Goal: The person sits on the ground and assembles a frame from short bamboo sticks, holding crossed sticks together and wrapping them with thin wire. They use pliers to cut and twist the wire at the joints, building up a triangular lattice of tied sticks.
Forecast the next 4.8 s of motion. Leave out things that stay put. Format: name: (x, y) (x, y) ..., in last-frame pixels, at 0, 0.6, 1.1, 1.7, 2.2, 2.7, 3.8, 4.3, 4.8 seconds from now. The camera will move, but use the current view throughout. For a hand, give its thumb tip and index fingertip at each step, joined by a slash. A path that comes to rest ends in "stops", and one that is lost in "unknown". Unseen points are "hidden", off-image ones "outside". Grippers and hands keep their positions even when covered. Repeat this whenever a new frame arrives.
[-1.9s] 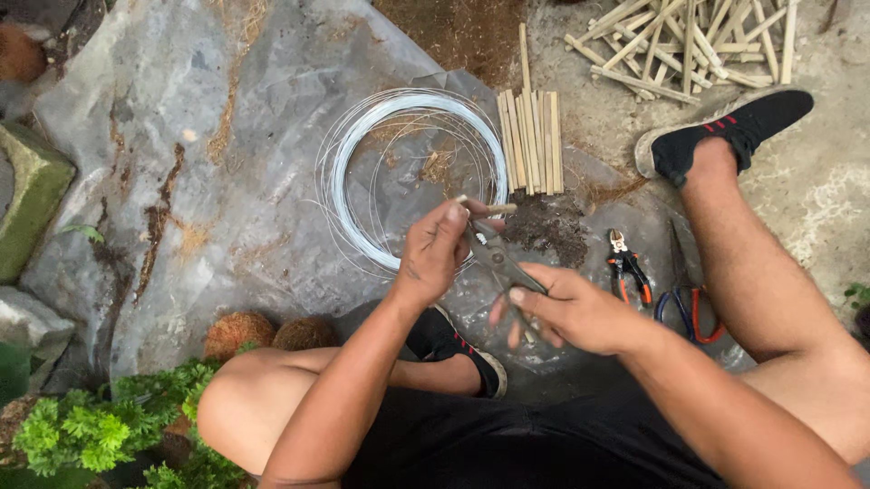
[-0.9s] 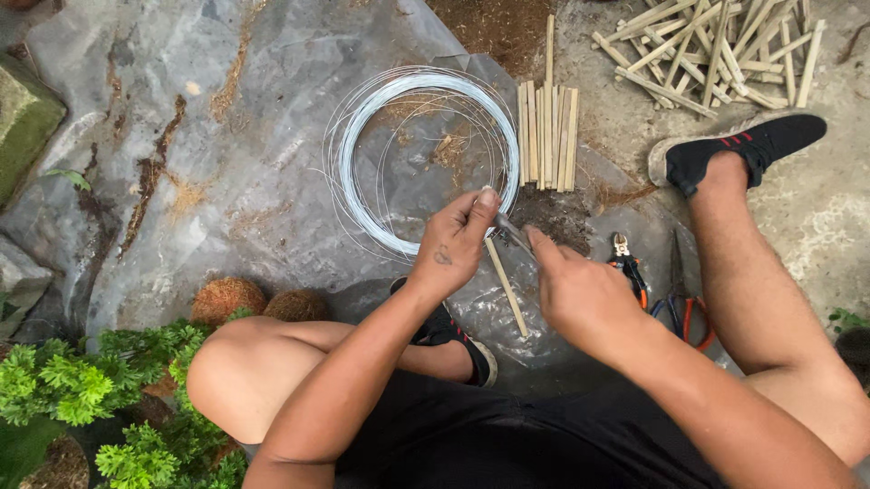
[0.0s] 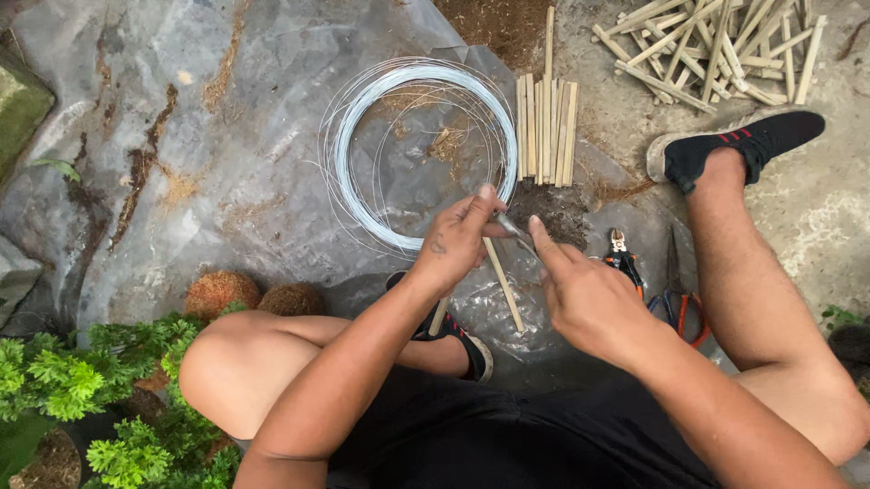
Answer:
silver slip-joint pliers: (521, 238) (519, 241) (530, 270) (516, 236) (520, 252) (528, 271) (534, 269) (556, 266) (559, 266)
orange and black wire cutters: (623, 261) (623, 261) (623, 261) (623, 261) (623, 261) (623, 261) (623, 261) (618, 260) (588, 255)
pair of bamboo sticks wired together: (440, 310) (437, 312) (439, 311) (441, 310) (436, 311) (439, 311) hidden (469, 224) (460, 190)
left hand: (485, 190)/(505, 212) (490, 192)/(502, 214) (501, 204)/(520, 218) (487, 189)/(503, 210) (491, 196)/(505, 219) (495, 201)/(514, 223) (491, 197)/(507, 206) (439, 181)/(473, 176) (442, 191)/(460, 157)
right hand: (548, 282)/(536, 217) (547, 283)/(534, 222) (539, 291)/(512, 276) (546, 278)/(537, 217) (531, 278)/(523, 239) (537, 290)/(505, 268) (546, 283)/(526, 279) (562, 264)/(592, 253) (578, 255)/(571, 243)

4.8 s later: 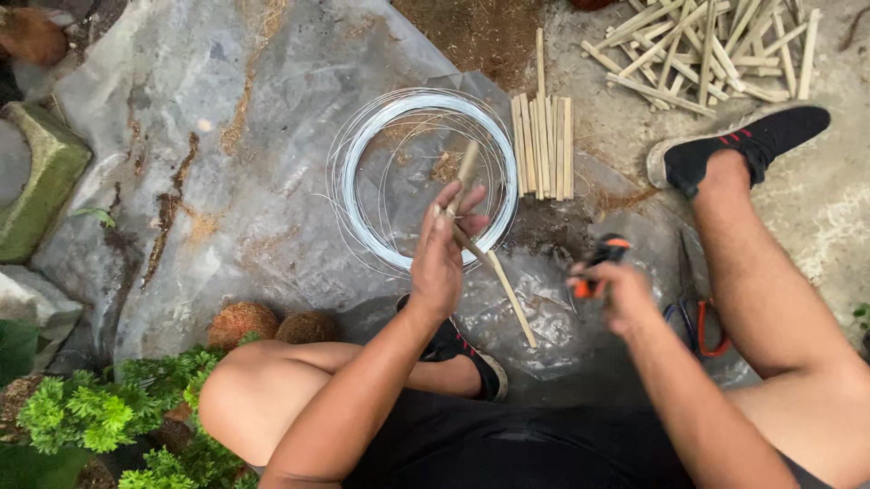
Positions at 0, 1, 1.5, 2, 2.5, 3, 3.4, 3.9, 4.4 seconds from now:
orange and black wire cutters: (598, 265) (501, 276) (501, 275) (504, 277) (545, 272) (544, 335) (571, 314) (593, 295) (570, 312)
pair of bamboo sticks wired together: (459, 211) (466, 195) (460, 198) (466, 204) (476, 276) (474, 342) (511, 339) (515, 345) (517, 352)
left hand: (441, 214)/(458, 179) (472, 251)/(472, 196) (473, 248)/(469, 197) (478, 250)/(471, 204) (455, 217)/(492, 249) (500, 282)/(499, 300) (522, 319)/(523, 303) (521, 325)/(515, 315) (522, 329)/(513, 316)
right hand: (587, 265)/(580, 253) (505, 312)/(498, 256) (502, 311)/(493, 279) (500, 308)/(497, 298) (537, 304)/(549, 267) (537, 372)/(530, 339) (568, 348)/(573, 303) (584, 325)/(601, 270) (588, 342)/(585, 280)

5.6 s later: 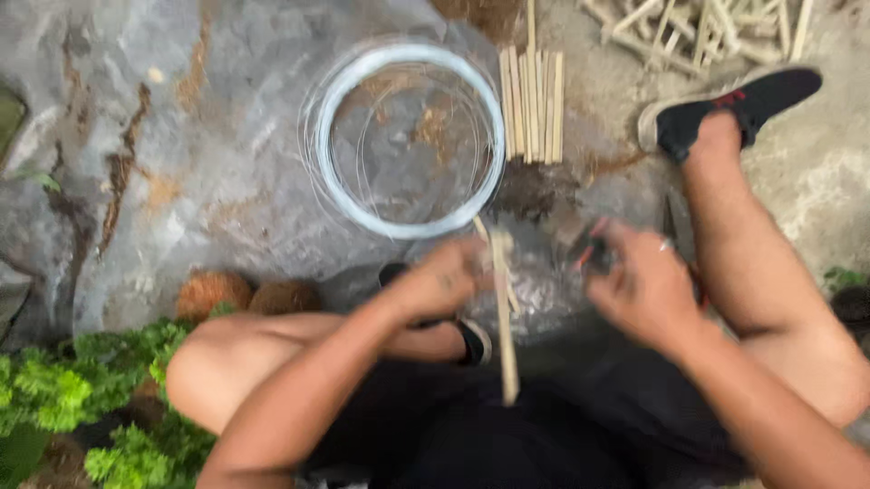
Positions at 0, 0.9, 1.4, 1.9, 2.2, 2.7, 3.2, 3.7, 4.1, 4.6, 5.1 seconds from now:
orange and black wire cutters: (595, 253) (621, 234) stops
pair of bamboo sticks wired together: (503, 299) (438, 173) (469, 202) (444, 266) (432, 269) (438, 260) stops
single bamboo stick: (498, 266) (498, 258) (558, 185) (493, 230) (481, 231) (471, 213) stops
left hand: (508, 277)/(514, 247) (384, 166)/(393, 162) (430, 198)/(451, 178) (470, 201)/(471, 195) (455, 193)/(457, 175) (423, 172)/(425, 180) (428, 175)/(429, 173) (424, 173)/(428, 175) (425, 174)/(426, 180) (416, 174)/(421, 188) (423, 174)/(428, 182)
right hand: (590, 267)/(601, 222) (503, 280)/(512, 262) (554, 237)/(540, 231) (520, 272)/(515, 269) (519, 272)/(514, 263) (540, 264)/(533, 240) stops

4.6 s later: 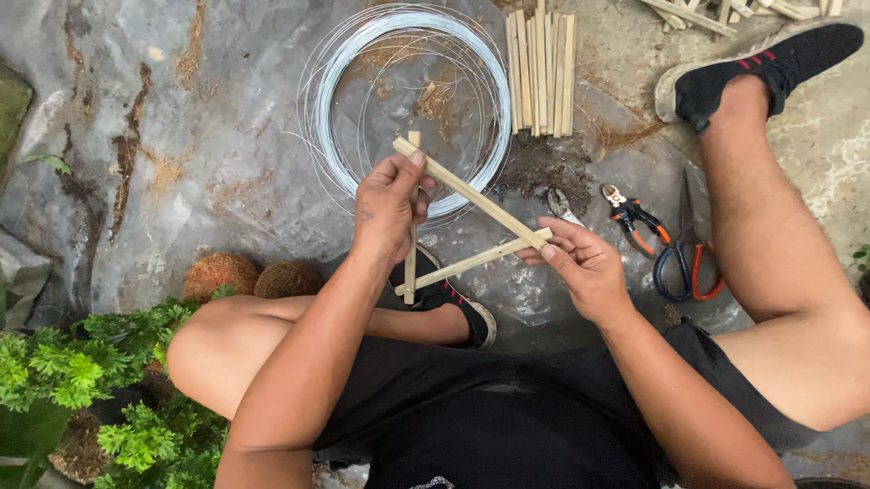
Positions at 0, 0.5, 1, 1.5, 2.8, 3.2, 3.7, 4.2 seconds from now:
pair of bamboo sticks wired together: (440, 249) (440, 247) (463, 229) (514, 154) (526, 146) (527, 150) (459, 186) (424, 225)
single bamboo stick: (472, 194) (475, 193) (485, 171) (503, 72) (515, 68) (517, 71) (483, 111) (463, 178)
left hand: (417, 156)/(422, 171) (425, 156)/(431, 165) (429, 144)/(440, 156) (428, 96)/(442, 97) (438, 92)/(451, 90) (441, 89)/(454, 90) (420, 84)/(434, 111) (446, 119)/(442, 126)
right hand: (547, 249)/(539, 221) (550, 248)/(542, 222) (566, 206)/(566, 180) (627, 34)/(629, 18) (639, 21)/(642, 7) (644, 31)/(645, 16) (577, 146)/(576, 121) (512, 221)/(512, 210)

